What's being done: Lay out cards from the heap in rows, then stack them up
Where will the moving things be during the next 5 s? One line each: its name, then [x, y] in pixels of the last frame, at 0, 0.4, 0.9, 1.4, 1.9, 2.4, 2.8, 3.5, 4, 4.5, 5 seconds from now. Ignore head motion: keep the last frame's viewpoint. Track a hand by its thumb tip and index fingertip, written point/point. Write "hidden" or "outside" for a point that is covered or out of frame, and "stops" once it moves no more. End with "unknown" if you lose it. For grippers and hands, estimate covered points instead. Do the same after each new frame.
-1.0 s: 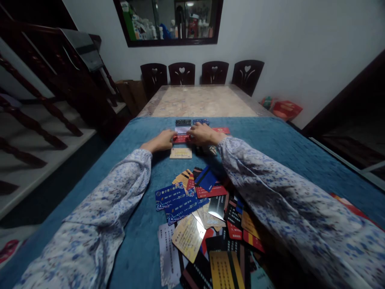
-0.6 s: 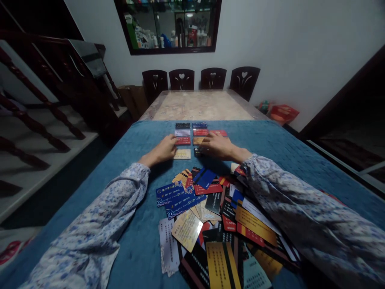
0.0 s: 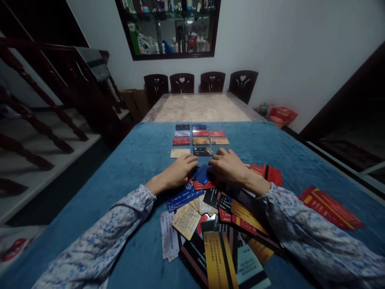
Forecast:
blue card with black stripe: [203, 175] [203, 175] [204, 177] [203, 177] [203, 174] [204, 175] [204, 173] [203, 165] stops
left hand: [187, 172]/[200, 166] [192, 183]/[202, 181] [193, 178]/[203, 178] [194, 179]/[203, 173] [194, 181]/[199, 175] [195, 181]/[197, 180] [195, 178]/[198, 181] [192, 169]/[200, 166] [192, 170]/[202, 162] stops
right hand: [210, 170]/[212, 170] [207, 177]/[210, 177] [200, 191]/[199, 173] [205, 188]/[197, 173] [212, 184]/[207, 173] [213, 186]/[208, 176] [215, 181]/[209, 177] [215, 167]/[209, 168] [212, 167]/[204, 162] [211, 168]/[202, 160] [210, 169]/[201, 158]

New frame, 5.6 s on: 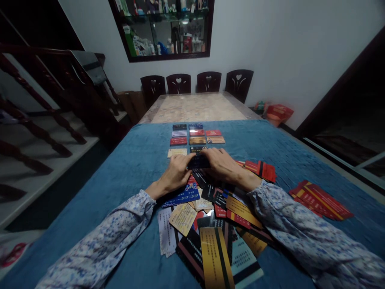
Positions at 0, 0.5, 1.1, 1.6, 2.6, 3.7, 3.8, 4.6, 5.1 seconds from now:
blue card with black stripe: [199, 161] [200, 155] [198, 135] [198, 126] stops
left hand: [189, 170]/[197, 155] [191, 162]/[196, 148] [191, 142]/[195, 130] [192, 131]/[194, 126] [190, 130]/[192, 129] stops
right hand: [203, 166]/[199, 154] [207, 161]/[202, 148] [208, 140]/[202, 131] [206, 130]/[203, 124] [203, 130]/[200, 126] [203, 129]/[197, 125] [203, 129]/[197, 125] [208, 131]/[201, 120] [219, 134]/[211, 121]

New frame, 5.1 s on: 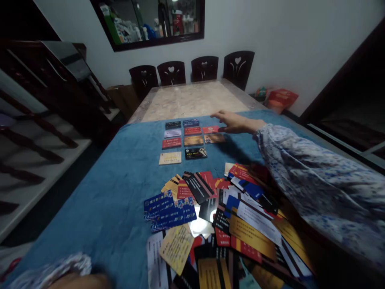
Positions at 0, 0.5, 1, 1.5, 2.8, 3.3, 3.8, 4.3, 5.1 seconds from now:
black card with white text: [199, 186] [199, 186] [199, 186] [199, 186] [198, 180] [197, 179] [198, 179] [199, 178] [195, 171]
right hand: [216, 131]/[208, 117] [217, 158]/[207, 150] [209, 176]/[198, 171] [209, 182]/[198, 181] [209, 179]/[204, 176] [208, 179]/[199, 174] [209, 180]/[204, 176] [208, 181]/[199, 177] [208, 171]/[202, 168]

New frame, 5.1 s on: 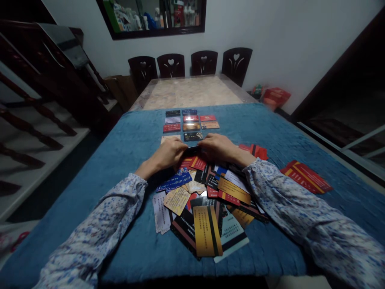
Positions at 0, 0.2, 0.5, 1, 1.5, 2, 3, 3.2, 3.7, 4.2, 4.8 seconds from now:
black card with white text: [192, 149] [192, 148] [192, 147] [192, 147] [192, 144] [193, 141] [178, 122] [175, 118] [173, 111] stops
left hand: [183, 151]/[187, 154] [182, 149]/[187, 151] [182, 148]/[188, 146] [179, 148]/[188, 142] [180, 145]/[190, 139] [183, 147]/[190, 136] [169, 130]/[172, 117] [167, 125]/[170, 115] [167, 117]/[170, 110] [167, 117]/[170, 114] [167, 118]/[170, 116]
right hand: [203, 151]/[198, 149] [202, 150]/[197, 146] [200, 148]/[194, 142] [200, 147]/[195, 142] [199, 147]/[195, 137] [199, 143]/[194, 134] [186, 127]/[181, 119] [184, 124]/[181, 116] [180, 115]/[178, 109] [179, 116]/[178, 112] [180, 117]/[178, 114]

